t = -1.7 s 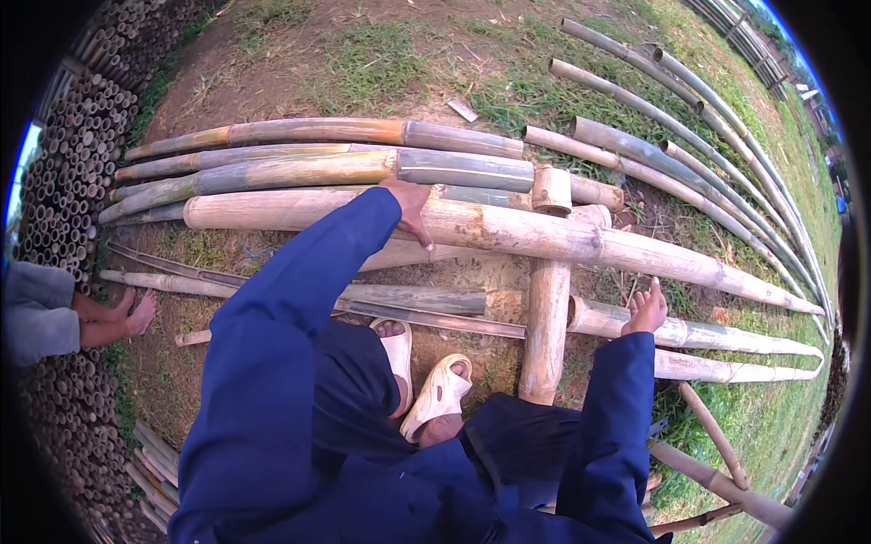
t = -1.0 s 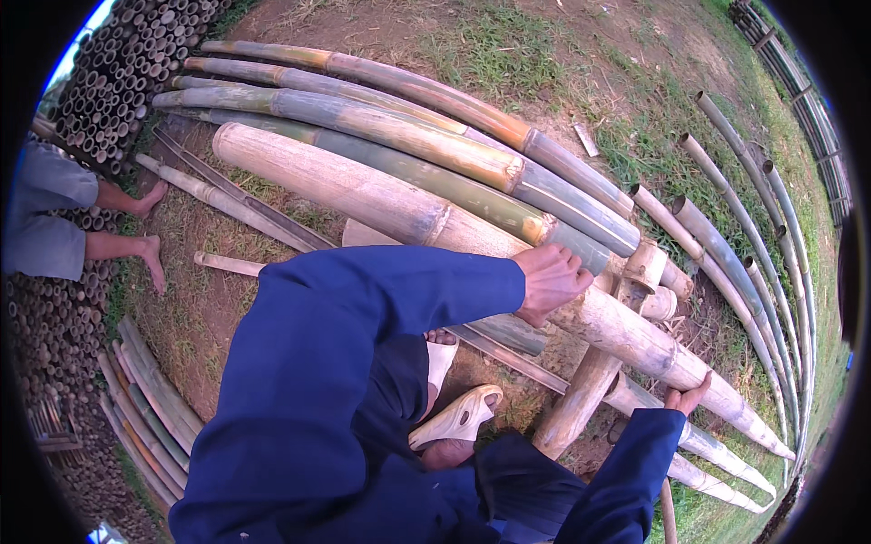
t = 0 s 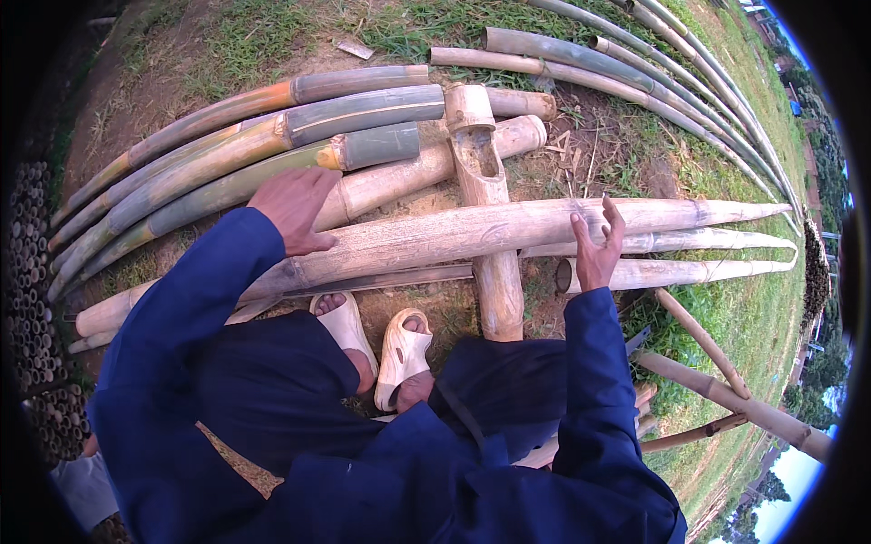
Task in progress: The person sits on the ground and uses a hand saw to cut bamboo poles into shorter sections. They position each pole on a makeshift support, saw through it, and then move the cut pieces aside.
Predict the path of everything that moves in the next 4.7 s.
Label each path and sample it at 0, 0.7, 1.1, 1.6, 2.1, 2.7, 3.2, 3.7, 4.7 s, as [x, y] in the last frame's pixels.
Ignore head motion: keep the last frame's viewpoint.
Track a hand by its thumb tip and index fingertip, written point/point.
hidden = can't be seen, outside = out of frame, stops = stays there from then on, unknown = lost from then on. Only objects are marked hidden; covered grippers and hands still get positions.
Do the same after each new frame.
thick pale bamboo pole: [476, 231] [461, 238] [188, 303] [155, 324] [173, 335] stops
long thin split bamboo strip: [347, 284] [347, 284] [347, 284] [347, 284] [178, 318] [150, 345] [132, 338] [109, 344] [129, 297]
left hand: [329, 244]/[334, 175] [434, 272]/[438, 218] [165, 299]/[157, 249] [230, 316]/[219, 317] [240, 285]/[245, 289] [192, 302]/[207, 284] [150, 283]/[162, 270] [125, 283]/[137, 270] [218, 246]/[189, 225]
right hand: [568, 220]/[597, 198] [593, 238]/[588, 193] [317, 255]/[289, 211] [249, 262]/[217, 224] [378, 293]/[369, 268] [398, 287]/[374, 260] [318, 281]/[296, 252] [266, 280]/[235, 254] [290, 238]/[266, 215]

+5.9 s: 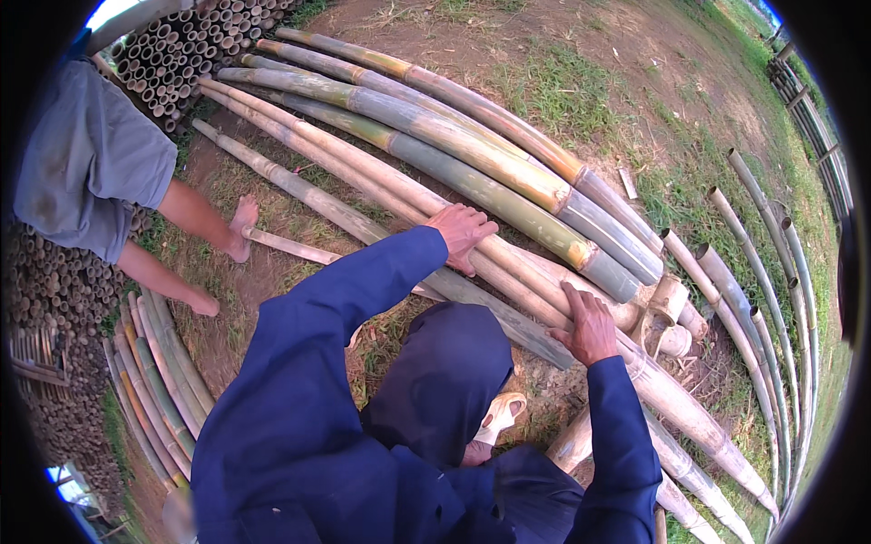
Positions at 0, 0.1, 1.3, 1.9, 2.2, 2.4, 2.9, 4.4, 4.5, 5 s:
long thin split bamboo strip: [397, 185] [398, 188] [500, 245] [505, 244] [504, 250] [507, 250] [503, 262] [497, 260] [498, 260] [525, 247]
hand saw with orange handle: hidden hidden [571, 534] [550, 540] outside outside [598, 419] [559, 457] [556, 461] [618, 386]
left hand: [464, 271]/[486, 231] [465, 273]/[491, 228] [471, 236]/[495, 209] [477, 225]/[495, 212] [477, 237]/[494, 217] [477, 225]/[497, 215] [471, 270]/[500, 230] [463, 269]/[493, 228] [462, 270]/[492, 228] [504, 236]/[508, 211]
right hand: [552, 329]/[566, 283] [559, 324]/[571, 292] [529, 531]/[536, 533] [507, 529]/[513, 534] outside outside [550, 460]/[555, 458] [526, 476]/[533, 471] [518, 487]/[527, 481] [576, 421]/[581, 417]

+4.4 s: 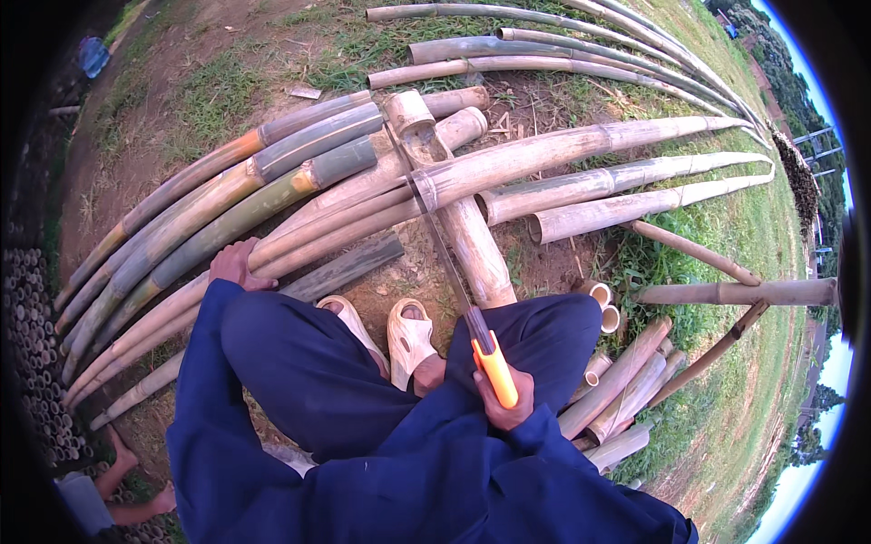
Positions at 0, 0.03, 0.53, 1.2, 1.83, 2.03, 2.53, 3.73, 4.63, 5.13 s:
thick pale bamboo pole: [442, 182] [442, 182] [442, 182] [406, 194] [405, 189] [399, 193] [400, 192] [414, 186] [405, 190] [402, 191]
long thin split bamboo strip: [259, 256] [259, 256] [257, 228] stops
hand saw with orange handle: [467, 302] [469, 306] [436, 205] [435, 211] [444, 242] [465, 296] [457, 271] [438, 247] [432, 209] [431, 211]
left hand: [270, 283]/[255, 237] [271, 284]/[255, 237] [260, 233]/[249, 215] [377, 231]/[356, 192] [370, 229]/[350, 193] [369, 235]/[353, 196] [371, 232]/[352, 193] [359, 232]/[343, 186] [369, 228]/[353, 187] [372, 230]/[353, 188]
right hand: [464, 344]/[465, 334] [470, 357]/[471, 345] [443, 264]/[444, 257] [441, 273]/[443, 266] [455, 314]/[457, 312] [479, 374]/[479, 354] [470, 345]/[470, 328] [446, 326]/[449, 310] [437, 279]/[443, 273] [438, 283]/[442, 280]

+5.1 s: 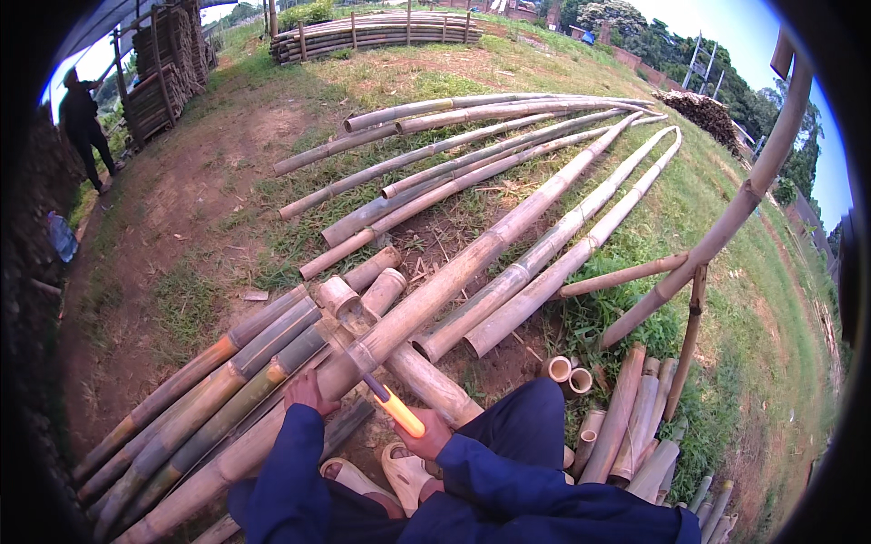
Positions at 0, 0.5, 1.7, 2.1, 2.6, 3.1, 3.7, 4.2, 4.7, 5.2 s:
hand saw with orange handle: [367, 378] [375, 385] [386, 396] [388, 406] [377, 385] [378, 390] [406, 415] [408, 413] [418, 423] [412, 418]
right hand: [395, 429]/[399, 425] [406, 437]/[407, 428] [417, 446]/[415, 438] [426, 454]/[428, 448] [407, 436]/[409, 429] [413, 443]/[415, 439] [439, 467]/[435, 455] [439, 466]/[436, 453] [451, 474]/[448, 462] [443, 468]/[441, 456]

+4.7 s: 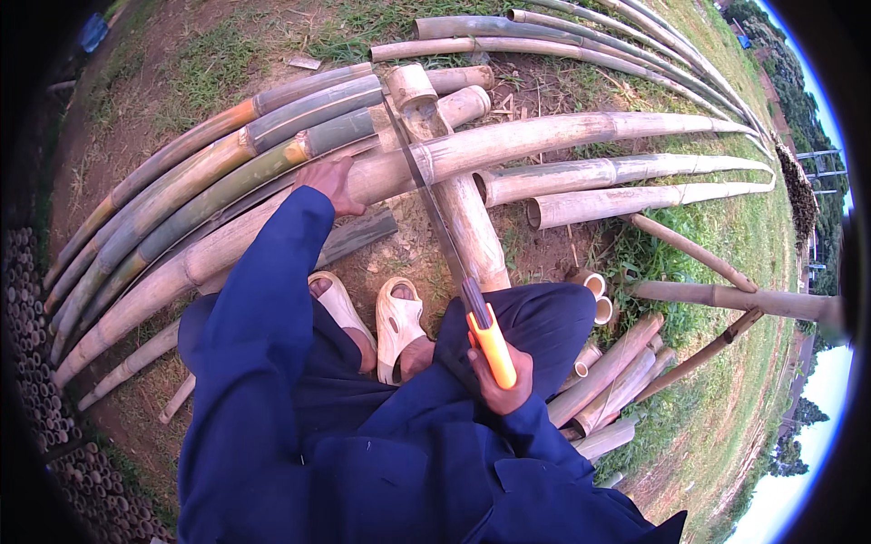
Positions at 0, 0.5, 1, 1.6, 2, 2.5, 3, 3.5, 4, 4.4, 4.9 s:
hand saw with orange handle: [463, 276] [459, 267] [458, 263] [473, 311] [454, 265] [460, 271] [465, 294] [437, 216] [447, 223] [480, 292] [470, 268]
right hand: [469, 354]/[473, 338] [465, 343]/[468, 327] [466, 341]/[469, 320] [482, 385]/[486, 363] [464, 343]/[467, 324] [466, 348]/[470, 331] [475, 371]/[479, 350] [441, 284]/[445, 280] [455, 294]/[460, 285] [492, 368]/[495, 346] [484, 342]/[485, 325]

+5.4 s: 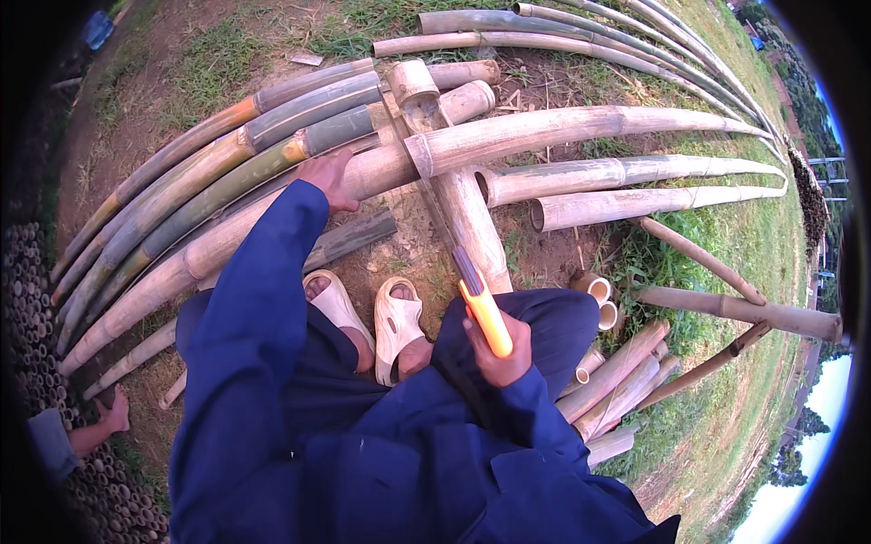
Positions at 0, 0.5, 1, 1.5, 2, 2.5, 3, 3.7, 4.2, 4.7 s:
hand saw with orange handle: [456, 248] [448, 233] [450, 236] [446, 231] [462, 274] [443, 226] [454, 241] [478, 306] [469, 281] [454, 254]
right hand: [466, 325]/[470, 312] [455, 311]/[460, 300] [458, 315]/[462, 310] [457, 310]/[463, 307] [475, 359]/[478, 343] [450, 300]/[455, 292] [465, 316]/[469, 304] [492, 390]/[494, 367] [482, 359]/[484, 342] [468, 338]/[472, 325]

